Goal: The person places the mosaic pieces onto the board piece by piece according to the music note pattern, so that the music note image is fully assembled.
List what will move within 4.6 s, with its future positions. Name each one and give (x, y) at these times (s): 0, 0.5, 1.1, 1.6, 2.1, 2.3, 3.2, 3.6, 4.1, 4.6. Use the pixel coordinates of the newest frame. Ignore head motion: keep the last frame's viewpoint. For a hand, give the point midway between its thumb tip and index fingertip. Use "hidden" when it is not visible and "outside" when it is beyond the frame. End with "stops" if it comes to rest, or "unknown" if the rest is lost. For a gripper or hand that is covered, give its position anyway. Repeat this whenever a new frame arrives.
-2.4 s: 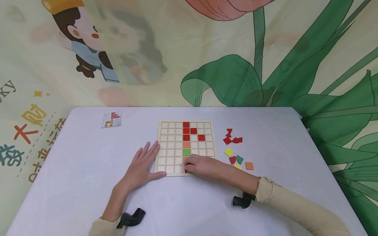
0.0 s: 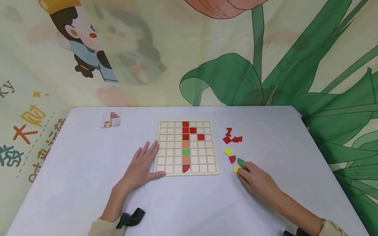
pale yellow square tile: (237, 168) (236, 171) (185, 173) (176, 169) stops
right hand: (237, 179) (238, 178) (186, 178) (176, 173) (174, 173) (175, 174) (184, 171) (226, 159) (229, 159) (230, 158)

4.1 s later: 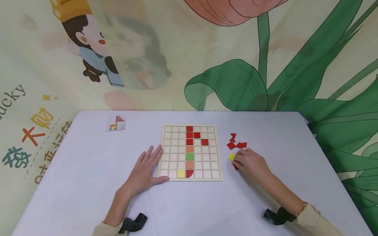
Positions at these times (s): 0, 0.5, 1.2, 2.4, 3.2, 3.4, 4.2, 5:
bright yellow square tile: (232, 157) (231, 157) (230, 157) (182, 165) stops
right hand: (233, 165) (234, 164) (230, 161) (181, 169) (180, 168) (179, 171) (224, 176) (244, 144)

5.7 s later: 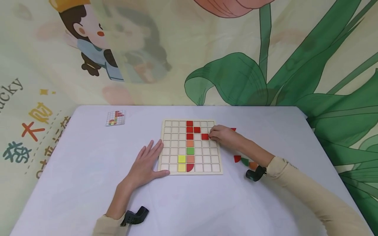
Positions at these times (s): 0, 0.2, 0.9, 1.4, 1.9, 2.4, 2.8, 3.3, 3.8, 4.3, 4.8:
red triangle tile: (234, 129) (234, 129) (233, 129) (233, 129) (232, 127) (232, 127) (221, 125) (204, 129) stops
right hand: (209, 140) (210, 141) (212, 139) (234, 133) (232, 130) (231, 130) (219, 128) (203, 132) (203, 133) (211, 134) (235, 143)

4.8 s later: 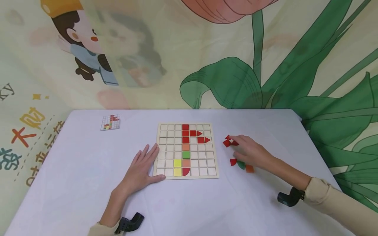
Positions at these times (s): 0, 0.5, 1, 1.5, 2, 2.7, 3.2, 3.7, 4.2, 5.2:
red triangle tile: (228, 138) (228, 137) (221, 128) (197, 126) (192, 127) stops
orange square tile: (249, 169) (249, 169) (249, 169) (249, 169) (249, 169) (249, 169) (249, 169) (249, 169) (249, 169) (174, 163)
right hand: (230, 146) (228, 140) (220, 131) (196, 128) (191, 129) (191, 128) (220, 156) (245, 166) (252, 174) (172, 167)

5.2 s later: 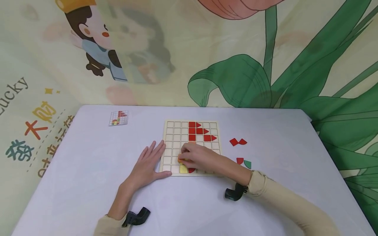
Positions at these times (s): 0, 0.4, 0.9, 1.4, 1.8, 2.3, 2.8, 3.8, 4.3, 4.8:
red quarter-circle tile: (240, 161) (240, 161) (240, 161) (240, 159) (240, 158) (239, 158) (237, 157) (234, 156) (180, 151) (175, 153)
right hand: (179, 164) (173, 164) (177, 164) (230, 165) (237, 167) (235, 161) (237, 162) (234, 159) (181, 154) (175, 157)

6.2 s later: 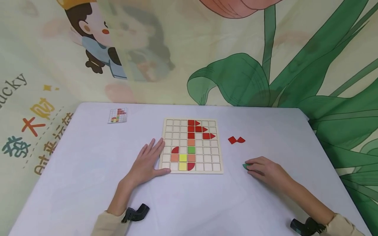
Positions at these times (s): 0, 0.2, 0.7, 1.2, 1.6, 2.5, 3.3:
green quarter-circle tile: (245, 166) (246, 166) (205, 170) (173, 166) stops
right hand: (247, 172) (248, 172) (206, 175) (174, 168) (174, 168) (215, 158) (229, 143)

